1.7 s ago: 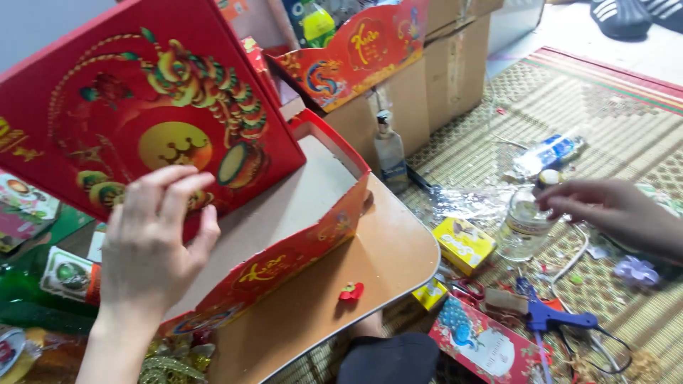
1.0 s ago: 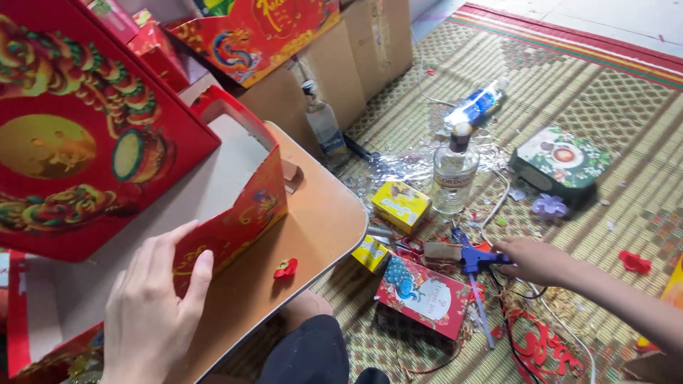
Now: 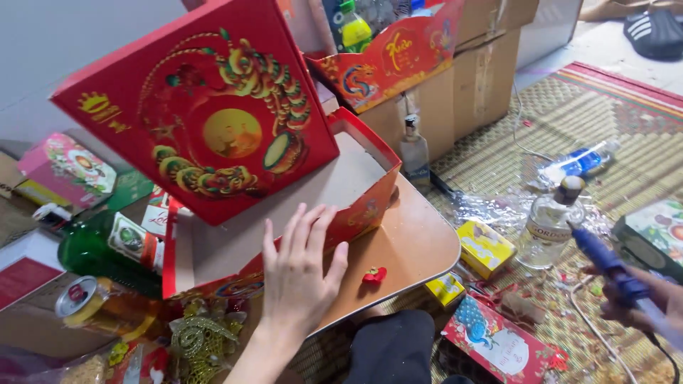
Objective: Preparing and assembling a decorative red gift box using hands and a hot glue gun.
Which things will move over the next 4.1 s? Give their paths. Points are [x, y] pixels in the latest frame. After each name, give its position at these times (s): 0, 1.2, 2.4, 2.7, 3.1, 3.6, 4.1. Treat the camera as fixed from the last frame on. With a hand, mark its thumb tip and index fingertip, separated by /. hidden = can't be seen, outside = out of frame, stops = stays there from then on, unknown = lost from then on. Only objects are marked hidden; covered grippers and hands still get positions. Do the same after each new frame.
red Kinh Do gift box: [213, 115] [213, 115] [213, 115] [213, 115] [213, 115] [233, 108] [212, 114]
blue hot glue gun: [610, 267] [425, 215] [480, 154] [435, 139] [355, 90] [286, 144] [289, 191]
left hand: [343, 248]/[330, 207] [248, 229]/[259, 217] [450, 354]/[471, 343] [332, 250]/[339, 236] [74, 158]/[18, 129] [161, 134]/[128, 126] [154, 123]/[122, 139]
right hand: [611, 315]/[596, 266] [437, 223]/[435, 237] [454, 183]/[443, 193] [423, 165]/[415, 174] [362, 125]/[367, 122] [332, 165]/[331, 153] [324, 202]/[326, 189]

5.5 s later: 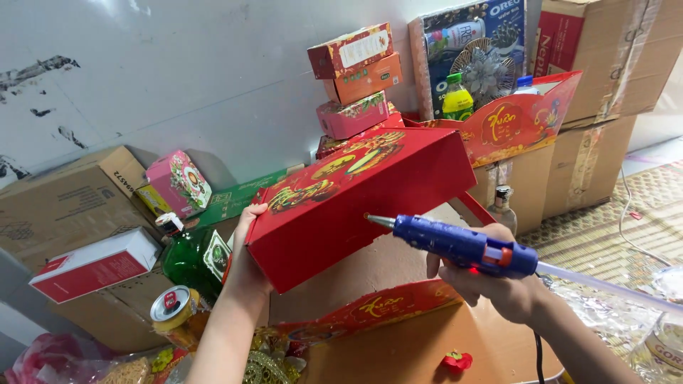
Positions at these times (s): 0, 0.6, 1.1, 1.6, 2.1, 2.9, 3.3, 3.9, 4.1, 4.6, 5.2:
red Kinh Do gift box: [357, 197] [362, 204] [354, 204] [346, 210] [347, 213] [347, 210] [347, 211] [349, 211] [348, 211] [347, 213] [342, 209]
blue hot glue gun: [464, 245] [438, 266] [481, 255] [507, 230] [505, 227] [518, 221] [529, 219] [537, 213] [540, 213] [541, 215] [538, 222]
left hand: [259, 209]/[279, 205] [256, 203]/[278, 203] [246, 205]/[268, 204] [242, 208]/[263, 206] [243, 209]/[265, 207] [244, 205]/[268, 202] [244, 207]/[268, 203] [242, 208]/[264, 206] stops
right hand: [449, 277]/[441, 277] [424, 300]/[413, 268] [457, 281]/[459, 266] [486, 257]/[481, 248] [485, 257]/[481, 249] [500, 253]/[491, 244] [506, 248]/[499, 241] [517, 245]/[506, 237] [519, 244]/[510, 237] [518, 245]/[511, 238] [517, 253]/[508, 243]

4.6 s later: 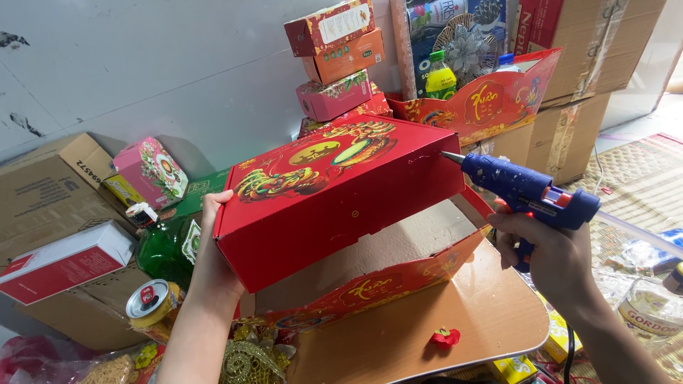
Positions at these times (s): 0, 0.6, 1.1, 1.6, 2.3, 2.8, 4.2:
red Kinh Do gift box: [335, 196] [330, 192] [327, 184] [328, 184] [336, 187] [340, 187] [346, 187]
blue hot glue gun: [528, 192] [525, 200] [517, 211] [517, 210] [477, 232] [448, 248] [387, 292]
right hand: [506, 223]/[499, 216] [506, 231]/[496, 221] [496, 239]/[492, 231] [495, 239]/[492, 234] [460, 262]/[465, 219] [438, 280]/[455, 230] [379, 325]/[381, 307]

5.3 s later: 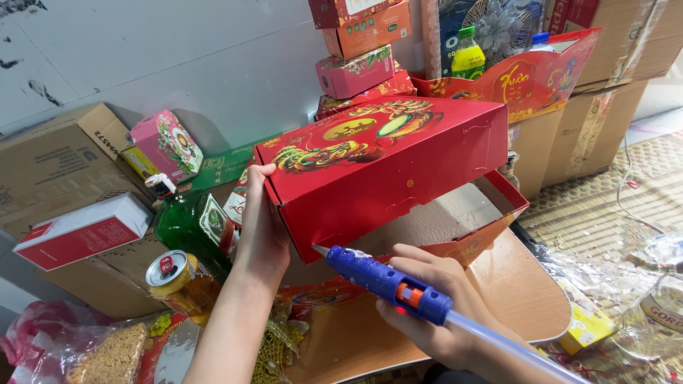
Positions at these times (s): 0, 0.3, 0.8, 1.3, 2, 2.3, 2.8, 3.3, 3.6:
blue hot glue gun: [387, 284] [385, 278] [382, 265] [397, 253] [421, 244] [436, 235] [489, 210] [538, 189] [551, 195]
left hand: [265, 169]/[286, 167] [267, 170]/[289, 177] [271, 169]/[288, 185] [272, 169]/[297, 177] [269, 171]/[291, 173] [265, 169]/[289, 166] [261, 170]/[281, 168] stops
right hand: [385, 315]/[387, 295] [378, 307]/[380, 285] [373, 297]/[374, 277] [384, 287]/[392, 282] [402, 275]/[405, 267] [415, 265]/[422, 257] [467, 239]/[473, 199] [510, 218]/[510, 210] [524, 223]/[525, 213]

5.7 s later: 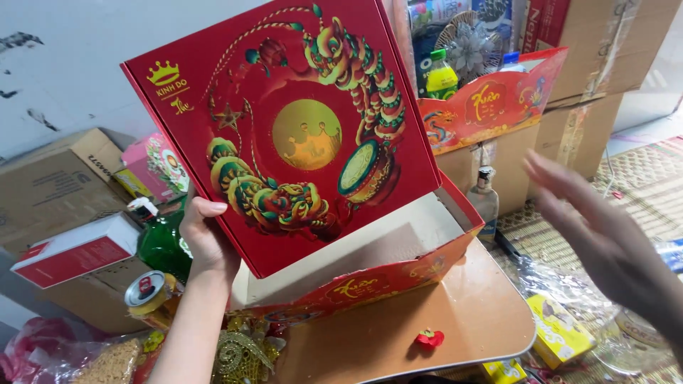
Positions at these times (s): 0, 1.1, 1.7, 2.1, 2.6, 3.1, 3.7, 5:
red Kinh Do gift box: [290, 133] [272, 134] [284, 132] [283, 122] [284, 119] [285, 119] [288, 113] [252, 87]
left hand: [218, 212]/[218, 169] [178, 115]/[204, 99] [186, 121]/[207, 105] [185, 122]/[207, 110] [188, 117]/[194, 104] [187, 121]/[194, 106] [193, 110]/[196, 106] [313, 18]/[318, 26]
right hand: [547, 221]/[538, 172] [380, 66]/[368, 79] [382, 71]/[365, 90] [387, 70]/[369, 91] [388, 70]/[369, 86] [389, 72]/[367, 88] [393, 72]/[376, 95] unknown

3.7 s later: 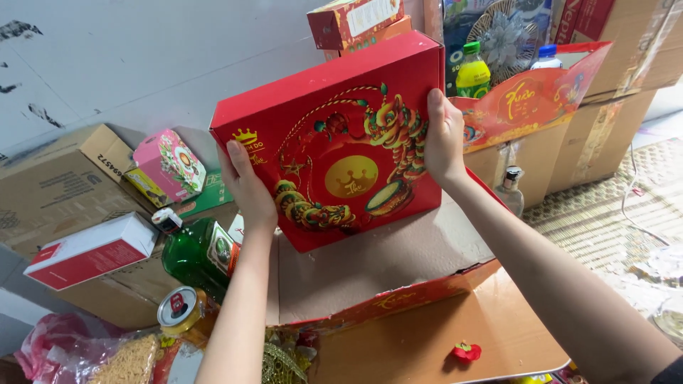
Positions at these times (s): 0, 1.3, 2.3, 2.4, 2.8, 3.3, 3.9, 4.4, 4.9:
red Kinh Do gift box: [338, 147] [320, 140] stops
left hand: [232, 139]/[224, 125] [358, 37]/[355, 37] [291, 68]/[276, 93] [289, 69]/[277, 94] [289, 69]/[281, 97] [288, 69]/[289, 92] [328, 82]/[343, 19] [355, 109]/[363, 33] [282, 61]/[271, 51]

